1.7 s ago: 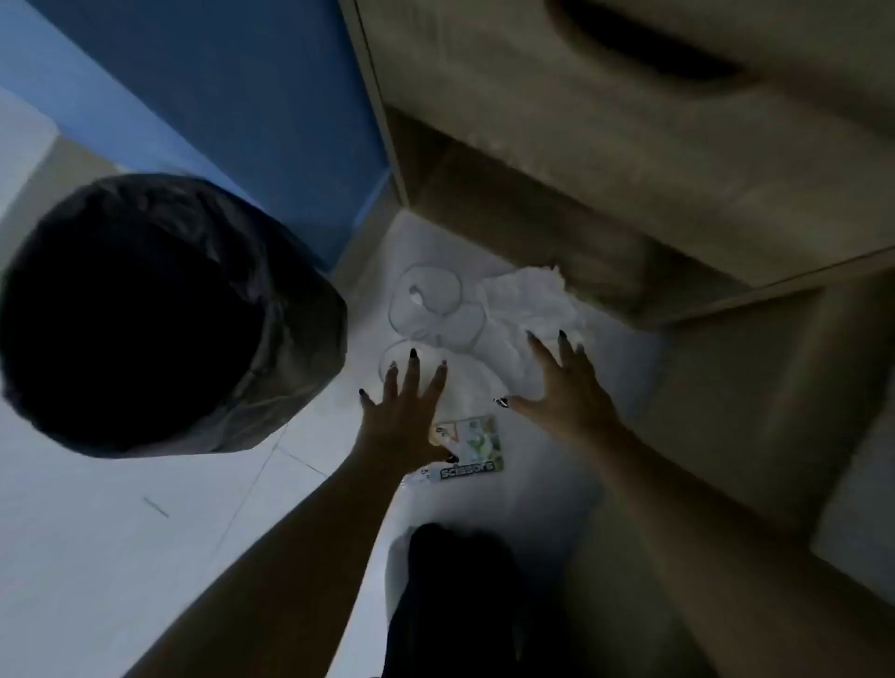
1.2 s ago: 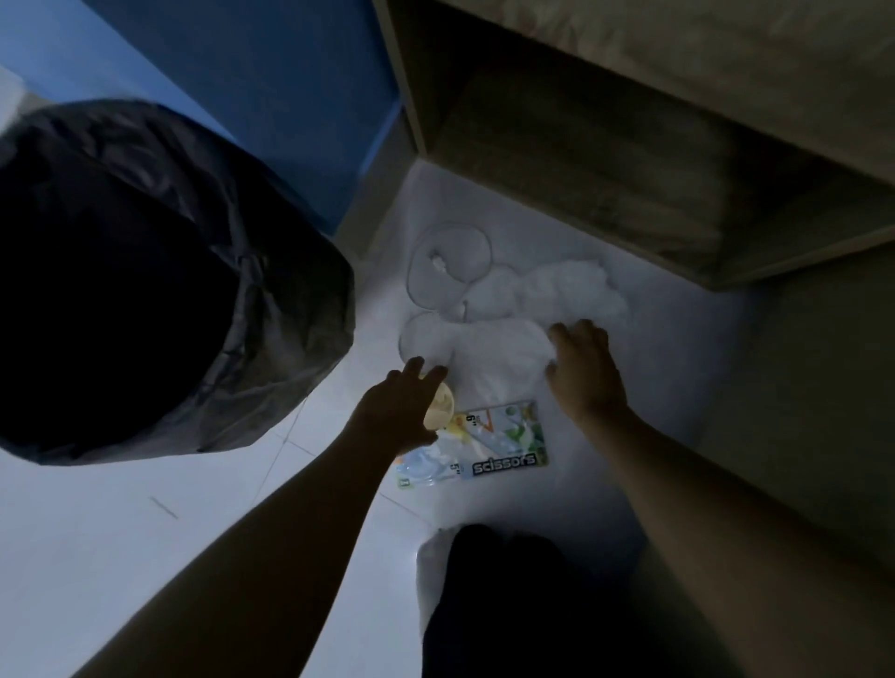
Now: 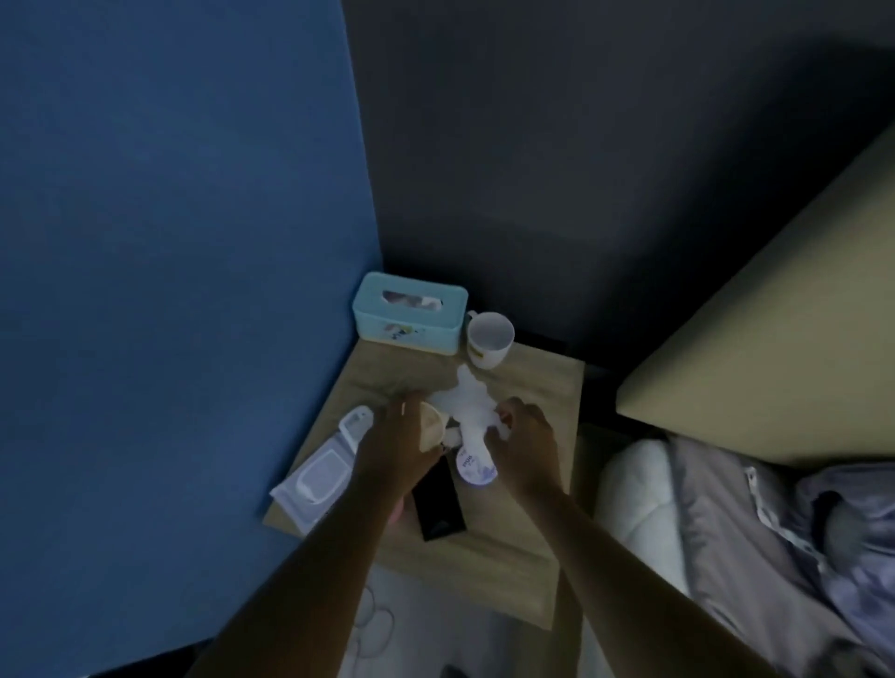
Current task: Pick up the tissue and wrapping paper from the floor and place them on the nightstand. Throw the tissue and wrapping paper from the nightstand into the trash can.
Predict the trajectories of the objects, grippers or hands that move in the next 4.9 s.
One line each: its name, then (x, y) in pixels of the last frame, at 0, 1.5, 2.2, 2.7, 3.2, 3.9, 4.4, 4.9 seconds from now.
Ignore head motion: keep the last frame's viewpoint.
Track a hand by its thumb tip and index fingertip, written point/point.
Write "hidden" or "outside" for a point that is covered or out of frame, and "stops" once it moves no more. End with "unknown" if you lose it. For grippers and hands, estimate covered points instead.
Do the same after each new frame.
crumpled white tissue: (471, 407) hidden hidden hidden (525, 401) stops
printed scissors wrapper: outside outside outside outside outside (483, 385) (472, 402) (491, 411)
white charging cable: (369, 623) (369, 623) (361, 633) (358, 671) (362, 584) (408, 368) (401, 406) (384, 411)
left hand: (444, 444)/(419, 390) outside/(345, 656) (368, 670)/(362, 629) outside/(349, 665) (331, 643)/(326, 587) (402, 378)/(389, 378) (405, 406)/(386, 407) (398, 426)/(369, 420)
right hand: (492, 428)/(496, 411) outside outside outside outside/(478, 652) (509, 420)/(524, 406) (480, 435)/(500, 435) (485, 449)/(505, 438)

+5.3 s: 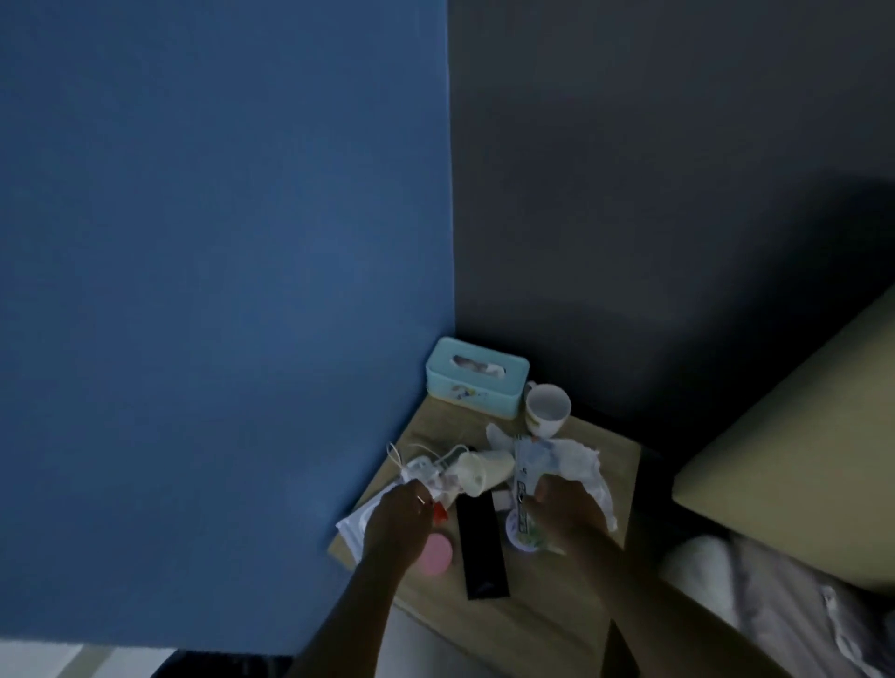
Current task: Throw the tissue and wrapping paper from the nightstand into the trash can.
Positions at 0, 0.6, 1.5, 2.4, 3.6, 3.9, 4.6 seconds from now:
paper cup: (482, 470) (482, 470) (491, 462) (491, 458) (490, 429) (456, 439) outside
printed scissors wrapper: (534, 479) (553, 530) (541, 491) (538, 487) (547, 473) (527, 486) outside
left hand: (426, 497)/(426, 499) (478, 625)/(474, 614) (493, 482)/(466, 468) (493, 480)/(473, 467) (493, 452)/(481, 447) (462, 477)/(453, 474) outside
right hand: (527, 492)/(537, 500) (574, 575)/(574, 570) (522, 494)/(546, 468) (518, 505)/(557, 467) (523, 488)/(560, 444) (501, 509)/(544, 446) outside/(320, 635)

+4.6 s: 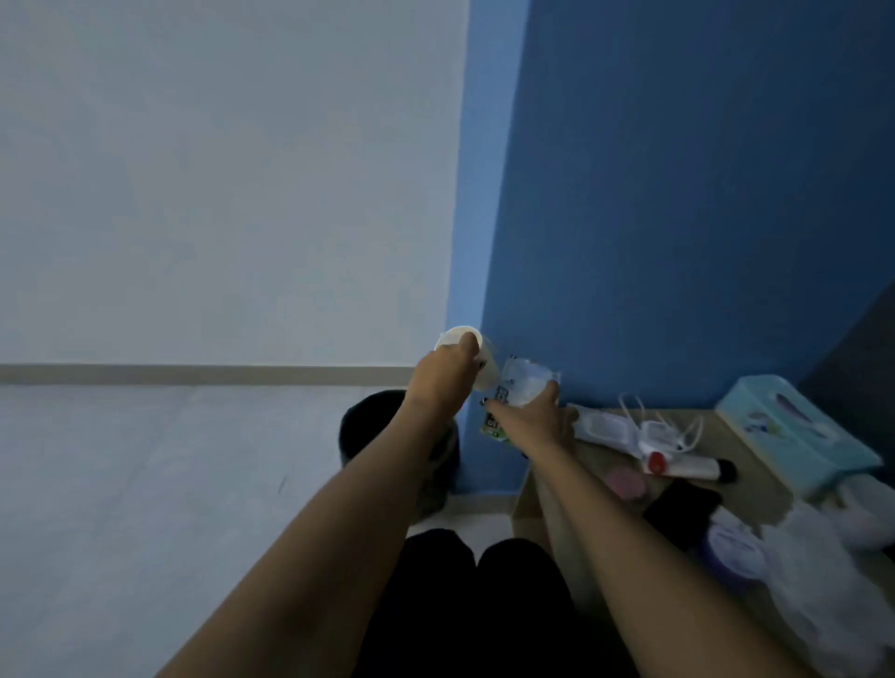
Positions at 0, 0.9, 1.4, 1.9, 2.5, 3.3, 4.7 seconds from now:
crumpled white tissue: (822, 580) hidden hidden hidden (792, 554) (803, 585) (387, 407)
paper cup: (468, 355) (364, 416) (375, 458) (368, 466) stops
printed scissors wrapper: (515, 394) (410, 433) (396, 469) (403, 464) stops
left hand: (474, 356)/(464, 350) (369, 413)/(364, 410) (365, 449)/(361, 442) (411, 430)/(408, 425) (746, 507)/(744, 474) (796, 543)/(804, 531) (363, 395)/(365, 393)
right hand: (484, 398)/(546, 383) (393, 441)/(418, 424) (405, 458)/(411, 446) (433, 464)/(439, 453) (776, 543)/(796, 535) (830, 615)/(833, 621) (402, 409)/(409, 406)

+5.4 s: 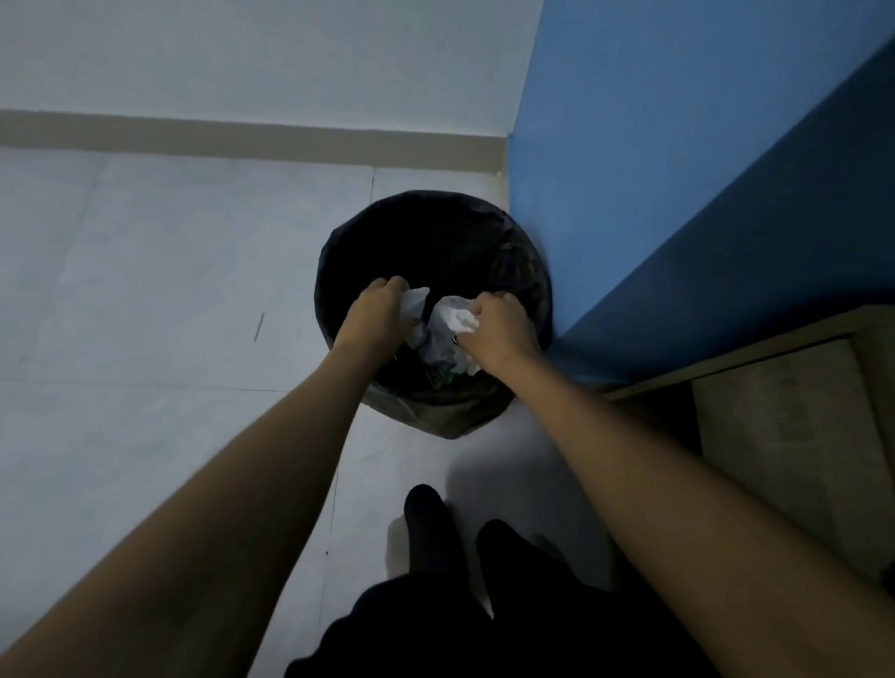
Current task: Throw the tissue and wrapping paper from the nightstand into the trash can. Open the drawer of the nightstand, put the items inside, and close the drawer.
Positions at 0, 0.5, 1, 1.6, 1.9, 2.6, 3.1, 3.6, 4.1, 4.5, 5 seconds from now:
crumpled white tissue: (443, 327) (432, 360) stops
wooden nightstand drawer: (804, 461) (804, 461) (804, 461) (804, 461) (804, 461) (747, 595) (763, 595) (723, 639) outside outside outside
left hand: (415, 317)/(403, 293) (420, 321)/(408, 272) (495, 434)/(479, 335) outside outside outside/(839, 562) (893, 625)/(814, 495) (730, 606)/(710, 476) (649, 611)/(616, 489) (706, 511)/(640, 386) (696, 473)/(637, 373)
right hand: (460, 332)/(474, 313) (468, 343)/(488, 311) (618, 505)/(671, 443) outside outside outside outside outside outside outside outside

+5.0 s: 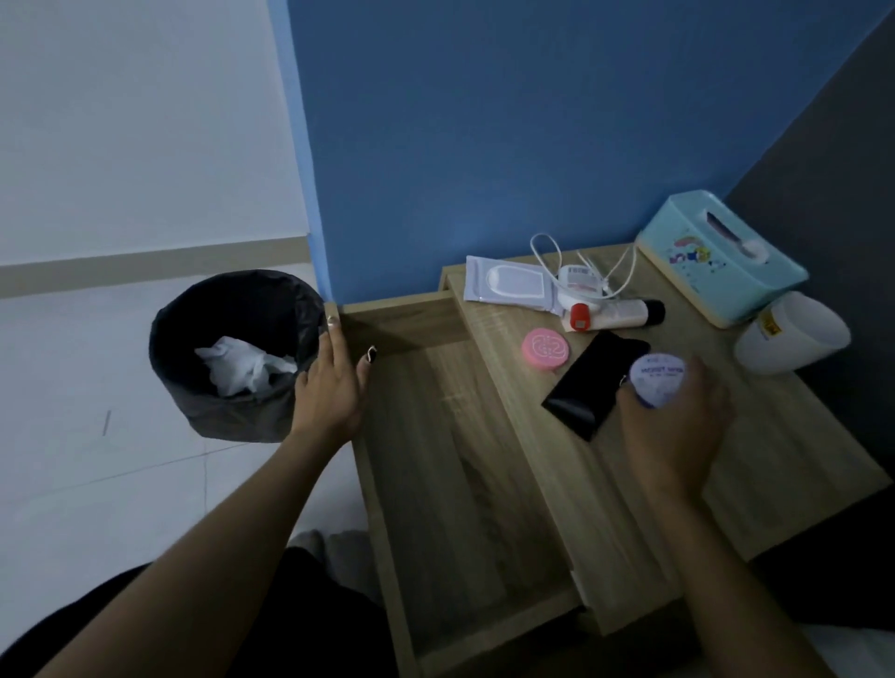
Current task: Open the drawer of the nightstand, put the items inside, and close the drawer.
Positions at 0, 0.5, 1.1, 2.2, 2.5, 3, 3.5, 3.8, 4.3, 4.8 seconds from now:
purple round jar: (657, 380) (397, 333) (374, 363) stops
black glasses case: (594, 383) (594, 383) (594, 383) (594, 380) (592, 386) (407, 425) (380, 435) (378, 437) (389, 442) (389, 442)
left hand: (368, 353)/(334, 318) (342, 342)/(319, 319) stops
right hand: (624, 382)/(687, 356) (372, 347)/(409, 298) (371, 368)/(394, 348) (570, 370)/(635, 347) (574, 380)/(621, 359) (389, 440)/(427, 380) (386, 446)/(393, 404) (386, 432)/(395, 402) (462, 353)/(480, 318) (518, 356)/(542, 323)

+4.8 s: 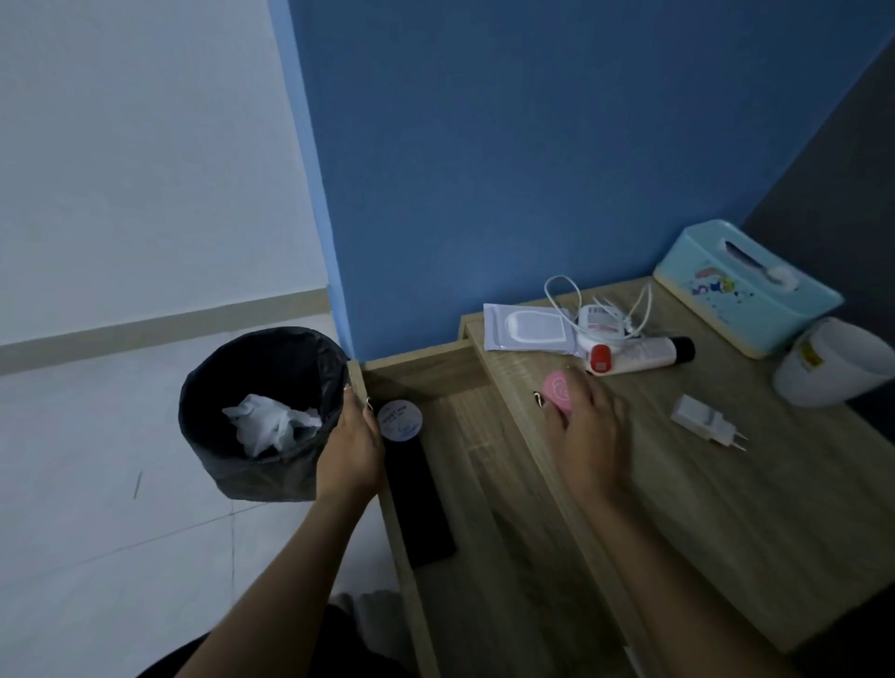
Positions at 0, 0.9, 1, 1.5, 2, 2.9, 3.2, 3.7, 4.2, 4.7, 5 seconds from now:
pink round tin: (559, 391) (436, 421) stops
wet wipes pack: (531, 328) (531, 328) (531, 328) (531, 328) (531, 328) (498, 316) (476, 313) (456, 422) (455, 460) (452, 453) (450, 455)
right hand: (547, 405)/(569, 369) (439, 433)/(438, 417) (432, 423)/(431, 410) (430, 419)/(435, 392) (485, 342)/(489, 294) (503, 332)/(501, 308) (480, 305)/(469, 307) (456, 403)/(451, 394) (457, 477)/(457, 446) (448, 470)/(456, 439) (451, 474)/(456, 438)

